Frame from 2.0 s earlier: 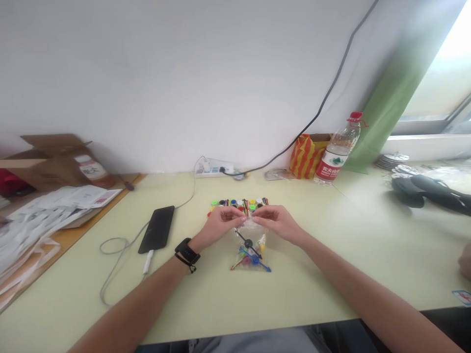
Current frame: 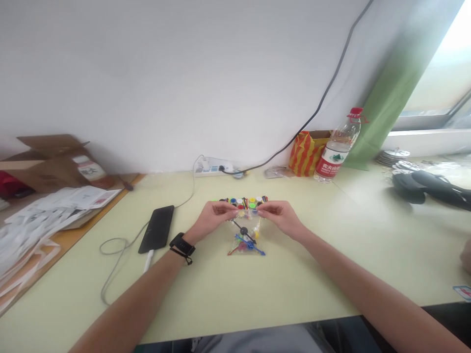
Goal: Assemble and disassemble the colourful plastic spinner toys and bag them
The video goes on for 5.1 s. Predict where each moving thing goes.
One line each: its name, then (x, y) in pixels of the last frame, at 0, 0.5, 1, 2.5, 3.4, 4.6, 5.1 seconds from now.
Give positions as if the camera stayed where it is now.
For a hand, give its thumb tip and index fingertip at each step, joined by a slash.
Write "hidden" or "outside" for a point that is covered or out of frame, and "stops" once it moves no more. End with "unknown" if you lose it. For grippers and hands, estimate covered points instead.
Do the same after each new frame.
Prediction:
clear plastic bag of spinners: (247, 235) (246, 231) (247, 230) (255, 244) (266, 252) (313, 188) (313, 188)
left hand: (239, 213)/(239, 210) (238, 212)/(239, 207) (240, 214)/(239, 212) (253, 228)/(254, 225) (254, 230)/(248, 235) (292, 225)/(292, 200) (318, 251)/(315, 225)
right hand: (258, 212)/(256, 212) (258, 212)/(256, 210) (262, 212)/(259, 214) (258, 224)/(262, 234) (267, 228)/(268, 233) (270, 168)/(270, 178) (265, 171)/(268, 176)

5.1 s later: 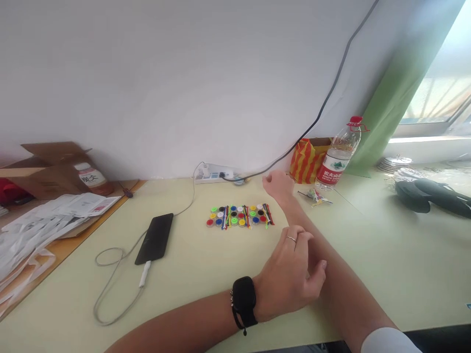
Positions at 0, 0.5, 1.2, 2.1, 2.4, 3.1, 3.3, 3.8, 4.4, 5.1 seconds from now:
yellow spinner disc: (253, 208) (253, 208) (253, 208) (253, 208) (254, 206) (256, 203) (261, 226) (255, 253) (256, 256) (257, 251)
left hand: (323, 265)/(318, 237) (323, 263)/(313, 232) (327, 274)/(324, 255) (248, 210)/(258, 208) unknown
right hand: (266, 178)/(269, 184) (266, 190)/(270, 190) (270, 201)/(270, 198) (269, 216)/(272, 215) (272, 219)/(275, 216) (269, 213)/(274, 211) (279, 212)/(278, 212) (275, 219)/(273, 219) (273, 223)/(270, 223) (276, 221)/(278, 225)

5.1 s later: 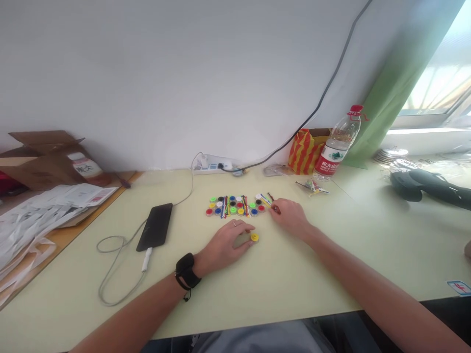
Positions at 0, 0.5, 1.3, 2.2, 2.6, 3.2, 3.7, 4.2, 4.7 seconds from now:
yellow spinner disc: (255, 237) (256, 239) (257, 232) (256, 228) stops
yellow spinner stick: (271, 203) (267, 211) (259, 228) (257, 226) stops
left hand: (252, 242)/(257, 232) (253, 243)/(261, 239) (246, 233)/(252, 232) (250, 241)/(258, 233) (249, 233)/(251, 215) (242, 221)/(244, 211) (240, 220)/(242, 212) stops
right hand: (273, 210)/(275, 214) (282, 198)/(282, 200) (267, 232)/(269, 230) (259, 228)/(262, 229) (265, 222)/(262, 213) (273, 210)/(278, 220) (278, 215)/(269, 211) (276, 218)/(269, 213) (276, 219)/(270, 211)

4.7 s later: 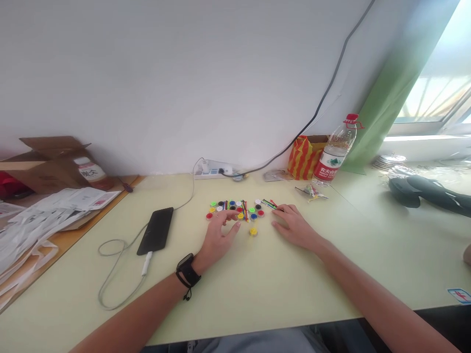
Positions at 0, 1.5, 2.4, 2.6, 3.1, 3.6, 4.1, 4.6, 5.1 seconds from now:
yellow spinner disc: (253, 231) (253, 231) (253, 231) (253, 231) (253, 231) (253, 231) (256, 232) (267, 205) (266, 199)
yellow spinner stick: (253, 230) (253, 230) (253, 230) (253, 230) (253, 230) (253, 230) (256, 230) (268, 206) (266, 199)
white spinner disc: (258, 201) (258, 201) (269, 213) (269, 220) (268, 228) (264, 245) (264, 247) (259, 246) (259, 245)
white spinner stick: (266, 209) (267, 208) (277, 215) (281, 219) (280, 227) (263, 254) stops
left hand: (237, 223)/(239, 214) (239, 226)/(241, 222) (239, 227)/(242, 223) (239, 227)/(242, 223) (242, 230)/(245, 227) (256, 255)/(258, 239) (261, 272)/(270, 256) (254, 262)/(252, 258) (251, 252)/(251, 254)
right hand: (275, 224)/(270, 216) (275, 219)/(270, 219) (287, 215)/(298, 223) (289, 215)/(299, 222) (290, 220)/(301, 225) (268, 236)/(274, 241) (271, 234)/(264, 236) (274, 211)/(276, 210) (264, 246)/(259, 247)

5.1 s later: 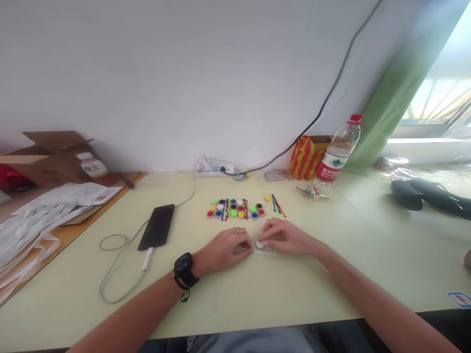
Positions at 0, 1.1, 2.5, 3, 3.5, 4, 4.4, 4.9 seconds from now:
white spinner disc: (260, 244) (252, 234) stops
white spinner stick: (265, 252) (255, 233) stops
left hand: (252, 251)/(251, 252) (247, 236)/(246, 240) (251, 247)/(257, 241) (252, 248)/(259, 230) (242, 225)/(250, 215) (237, 219)/(244, 212) (237, 218)/(243, 212) (233, 215)/(239, 209)
right hand: (265, 245)/(260, 245) (265, 234)/(267, 239) (269, 237)/(267, 240) (267, 230)/(264, 216) (279, 213)/(287, 238) (285, 215)/(280, 209) (288, 212)/(280, 209) (297, 209)/(295, 209)

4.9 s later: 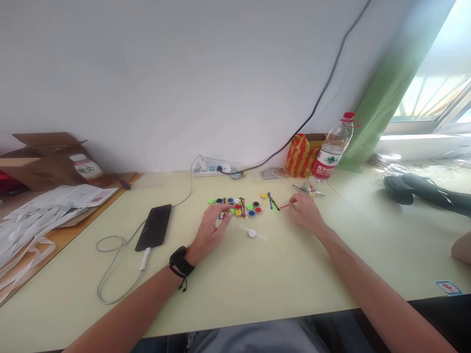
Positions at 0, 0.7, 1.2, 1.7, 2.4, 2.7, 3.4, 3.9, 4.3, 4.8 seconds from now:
white spinner disc: (252, 233) (252, 233) (252, 233) (252, 233) (252, 233) (252, 233) (263, 214) (270, 204) stops
white spinner stick: (252, 232) (252, 232) (252, 232) (252, 232) (252, 232) (252, 232) (262, 214) (270, 204) stops
red spinner disc: (258, 210) (258, 210) (258, 209) (274, 222) (272, 251) (272, 251) (273, 251) (255, 231) (254, 232) (252, 235)
red spinner stick: (286, 205) (267, 210) (267, 209) (282, 217) (265, 232) (263, 218) (266, 214) (280, 209) (262, 217) (252, 230)
left hand: (230, 214)/(235, 208) (234, 217)/(237, 212) (235, 218)/(238, 215) (235, 219)/(238, 215) (236, 223)/(241, 218) (238, 224)/(242, 223) (263, 279)/(280, 255) (251, 249)/(262, 237) (250, 244)/(259, 234) (245, 230)/(249, 232)
right hand: (293, 206)/(291, 206) (278, 212)/(273, 214) (278, 212)/(272, 213) (290, 215)/(289, 219) (274, 231)/(272, 231) (273, 223)/(262, 226) (280, 226)/(261, 216) (280, 213)/(273, 202) (268, 219)/(265, 221) (261, 232)/(256, 235)

